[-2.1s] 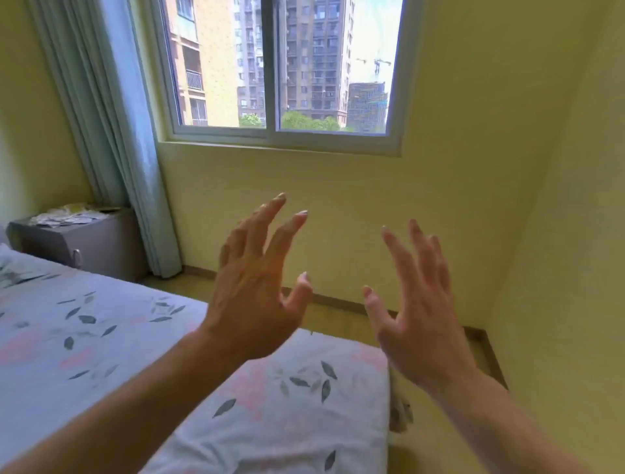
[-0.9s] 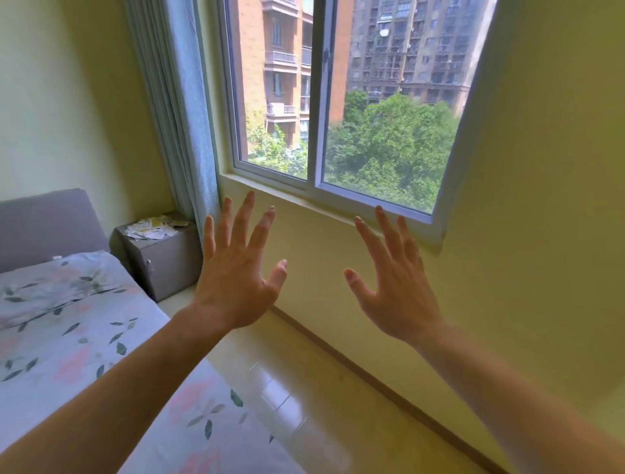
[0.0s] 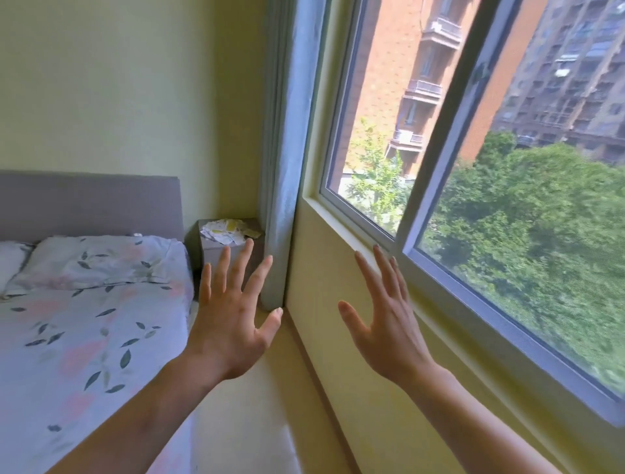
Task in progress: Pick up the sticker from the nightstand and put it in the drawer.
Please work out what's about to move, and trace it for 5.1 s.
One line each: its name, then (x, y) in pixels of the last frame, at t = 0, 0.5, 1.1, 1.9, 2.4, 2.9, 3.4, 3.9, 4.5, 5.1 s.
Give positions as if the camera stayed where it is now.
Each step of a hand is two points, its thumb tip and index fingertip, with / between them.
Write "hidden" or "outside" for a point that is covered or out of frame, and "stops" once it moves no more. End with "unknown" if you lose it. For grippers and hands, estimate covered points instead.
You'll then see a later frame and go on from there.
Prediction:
bunch of white sticker packets: hidden hidden hidden (215, 229) (215, 229) (215, 229) (217, 228) (215, 223) (220, 235) (218, 214)
left hand: (280, 306)/(268, 254) (286, 232)/(274, 207) (235, 195)/(224, 183) (226, 190)/(222, 183) (213, 196)/(209, 194) (214, 217)/(213, 215) (218, 228)/(216, 223) (215, 223)/(211, 220) (220, 232)/(216, 232) (218, 213)/(214, 210)
right hand: (341, 303)/(362, 249) (323, 232)/(331, 204) (263, 197)/(265, 178) (252, 192)/(254, 184) (244, 202)/(247, 200) (249, 219)/(252, 220) (248, 231)/(256, 231) (254, 231)/(256, 230) (251, 235)/(257, 236) (253, 221)/(255, 224)

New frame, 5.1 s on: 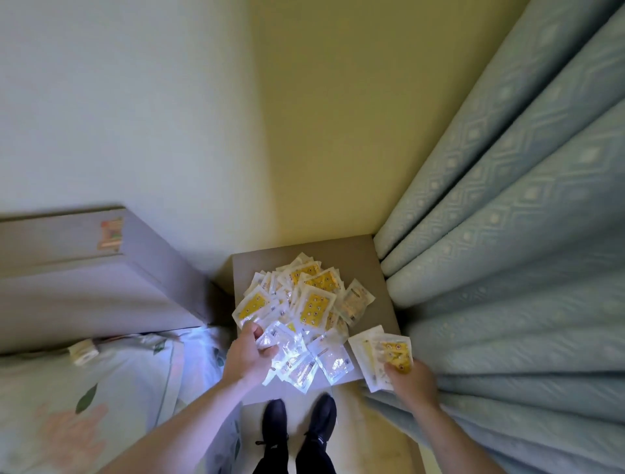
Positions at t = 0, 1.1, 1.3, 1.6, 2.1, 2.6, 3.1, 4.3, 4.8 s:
bunch of white sticker packets: (275, 344) outside outside hidden hidden hidden hidden hidden hidden
bunch of yellow sticker packets: (383, 358) outside outside hidden hidden hidden hidden hidden hidden
left hand: (276, 347)/(261, 339) outside outside unknown
right hand: (385, 365)/(391, 370) outside outside unknown

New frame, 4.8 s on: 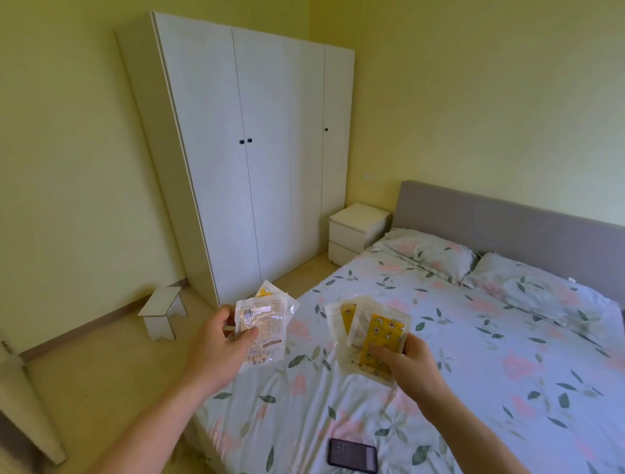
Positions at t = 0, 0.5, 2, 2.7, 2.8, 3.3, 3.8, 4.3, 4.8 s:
bunch of white sticker packets: (264, 326) (185, 263) (226, 185) (284, 183) (292, 184) (322, 192) (329, 217) (331, 226) (326, 228)
bunch of yellow sticker packets: (371, 338) (255, 272) (255, 196) (309, 187) (315, 188) (346, 201) (355, 223) (356, 236) (351, 239)
left hand: (255, 327)/(253, 316) (180, 262)/(180, 255) (223, 184)/(226, 183) (284, 181)/(285, 182) (291, 182)/(293, 182) (321, 192)/(320, 191) (328, 215)/(329, 216) (330, 225)/(331, 225) (326, 226)/(327, 227)
right hand: (374, 348)/(369, 337) (258, 278)/(254, 273) (254, 196)/(257, 196) (307, 188)/(309, 188) (314, 188)/(315, 188) (347, 202)/(347, 202) (357, 223)/(359, 223) (357, 235)/(359, 236) (352, 237)/(355, 239)

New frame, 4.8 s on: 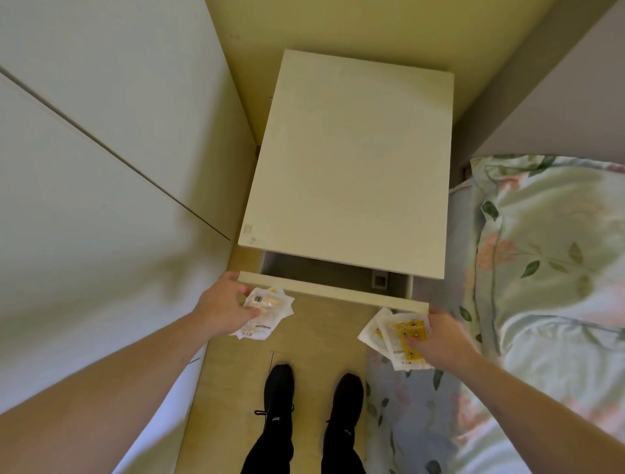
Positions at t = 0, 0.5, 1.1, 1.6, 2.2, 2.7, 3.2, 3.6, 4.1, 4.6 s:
bunch of white sticker packets: (264, 313) (260, 381) (280, 311) (294, 317) (287, 304) (287, 319) (283, 314) (283, 316) (288, 315) hidden
bunch of yellow sticker packets: (399, 338) (395, 410) (392, 363) (363, 349) (371, 343) (337, 330) (326, 328) (319, 328) (329, 330) hidden
white nightstand drawer: (334, 289) (320, 353) (324, 369) stops
left hand: (259, 310)/(256, 291) (254, 382)/(248, 362) (273, 309)/(271, 301) (284, 329)/(282, 316) (289, 333)/(310, 306) (282, 332)/(296, 305) (278, 335)/(295, 309) (276, 336)/(294, 310) (276, 355)/(306, 325) outside
right hand: (406, 339)/(409, 327) (402, 409)/(401, 408) (395, 367)/(396, 360) (370, 352)/(371, 344) (377, 342)/(381, 331) (341, 329)/(344, 327) (338, 338)/(337, 338) (327, 340)/(329, 324) (389, 381)/(371, 323) unknown

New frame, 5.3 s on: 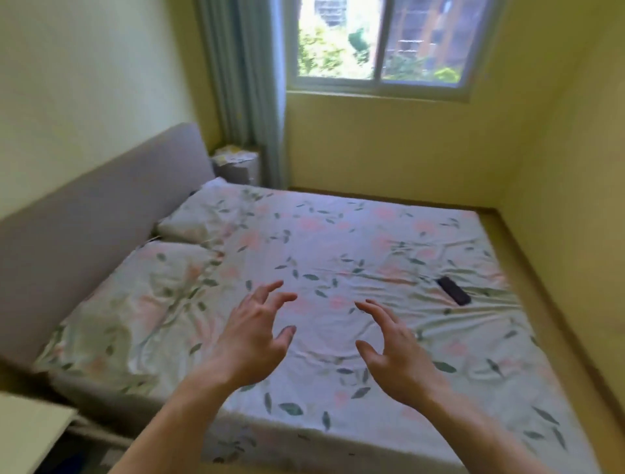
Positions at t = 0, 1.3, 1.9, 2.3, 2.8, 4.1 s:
left hand: (295, 324)/(296, 292) outside outside outside (614, 126)/(608, 114) (486, 89)/(478, 81)
right hand: (357, 339)/(354, 298) outside outside outside outside (501, 83)/(496, 74)

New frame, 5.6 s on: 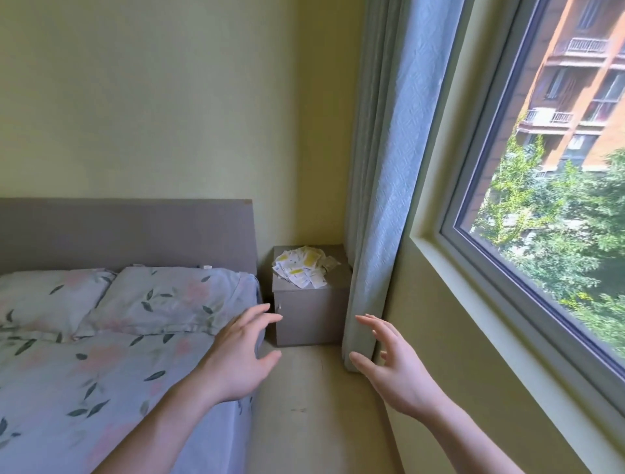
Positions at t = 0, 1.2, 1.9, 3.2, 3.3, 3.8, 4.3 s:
bunch of white and yellow sticker packets: hidden (317, 278) (317, 278) (313, 254) (312, 255) (310, 256) (324, 257)
left hand: (279, 347)/(282, 314) (283, 236)/(285, 232) (294, 252)/(290, 248) (295, 266)/(293, 259) (294, 263)/(292, 259) (297, 269)/(292, 268) (299, 271)/(296, 270)
right hand: (354, 353)/(356, 317) (319, 237)/(322, 231) (318, 259)/(323, 258) (312, 255)/(314, 255) (311, 256)/(315, 255) (310, 257)/(312, 256) (322, 255)/(324, 258)

